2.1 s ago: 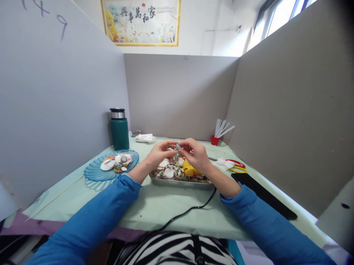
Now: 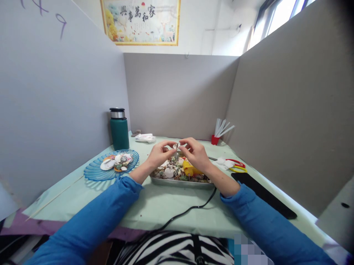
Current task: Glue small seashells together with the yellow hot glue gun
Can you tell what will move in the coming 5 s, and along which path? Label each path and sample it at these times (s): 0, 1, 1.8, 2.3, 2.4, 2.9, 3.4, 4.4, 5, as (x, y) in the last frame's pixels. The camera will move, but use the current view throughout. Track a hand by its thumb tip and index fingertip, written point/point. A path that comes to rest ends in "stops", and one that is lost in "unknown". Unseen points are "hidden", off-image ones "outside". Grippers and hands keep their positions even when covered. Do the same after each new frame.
right hand: (181, 147)/(180, 144) (179, 150)/(178, 145) (180, 150)/(178, 146) (179, 150)/(178, 147) (179, 151)/(178, 147) (180, 151)/(179, 148) (179, 152)/(178, 148) (181, 149)/(178, 149) (179, 150)/(179, 152)

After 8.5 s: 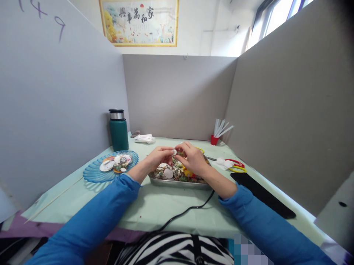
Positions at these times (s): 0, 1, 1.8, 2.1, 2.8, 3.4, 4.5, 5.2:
left hand: (176, 153)/(178, 154) (177, 154)/(177, 148) (176, 154)/(177, 147) (177, 154)/(177, 148) (177, 155)/(177, 148) (177, 155)/(178, 147) (177, 155)/(176, 148) (177, 153)/(176, 143)
right hand: (176, 156)/(176, 150) (178, 154)/(178, 149) (179, 152)/(178, 150) (179, 151)/(178, 151) (179, 151)/(179, 153) (179, 151)/(178, 152) (178, 149)/(178, 151) (179, 148)/(180, 145)

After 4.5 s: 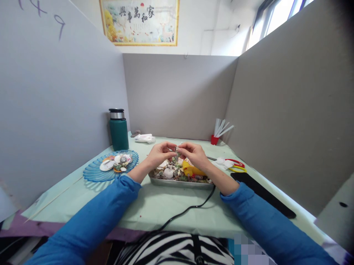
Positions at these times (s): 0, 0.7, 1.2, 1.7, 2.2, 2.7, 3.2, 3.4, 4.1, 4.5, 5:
small glued seashell cluster: (177, 149) (178, 146) (177, 147) (174, 151) (175, 153) (175, 152) (175, 152) (169, 150) hidden hidden hidden
left hand: (177, 155)/(176, 148) (177, 153)/(176, 142) (177, 151)/(175, 147) (176, 152)/(174, 151) (176, 153)/(176, 153) (178, 153)/(176, 154) (177, 154)/(177, 155) (171, 151)/(171, 149) (136, 148)/(135, 150) (156, 147)/(157, 147) (164, 165)/(171, 163)
right hand: (178, 149)/(178, 150) (180, 147)/(180, 145) (178, 150)/(179, 147) (177, 154)/(178, 151) (177, 154)/(176, 153) (176, 155)/(177, 154) (177, 156)/(178, 155) (176, 156)/(178, 155) (177, 156)/(176, 158) (189, 161)/(191, 163) (192, 174)/(194, 167)

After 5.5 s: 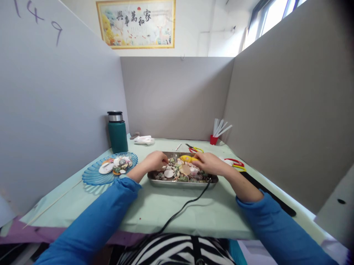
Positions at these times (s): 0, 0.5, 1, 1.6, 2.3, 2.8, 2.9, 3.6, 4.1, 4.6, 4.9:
yellow hot glue gun: (191, 160) (197, 143) (193, 146) (196, 144) (191, 148) (194, 147) (193, 148) (197, 144) (191, 149) (186, 156) (186, 157)
small dark seashell: hidden (171, 157) (179, 157) (180, 157) (180, 156) (182, 157) (181, 158) (182, 155) (170, 146) stops
left hand: (165, 165)/(168, 166) (171, 159)/(169, 156) (176, 161)/(180, 158) (181, 161)/(180, 158) (182, 157)/(179, 158) (183, 162)/(183, 160) (183, 162)/(183, 159) (183, 157)/(181, 157) (171, 146)/(169, 147) stops
right hand: (192, 162)/(197, 164) (192, 152)/(189, 153) (183, 157)/(185, 151) (185, 155)/(187, 150) (181, 160)/(183, 155) (183, 158)/(184, 153) (183, 159)/(183, 153) (186, 155)/(187, 150) (188, 157)/(188, 156) (189, 162)/(185, 159) (188, 162)/(184, 160)

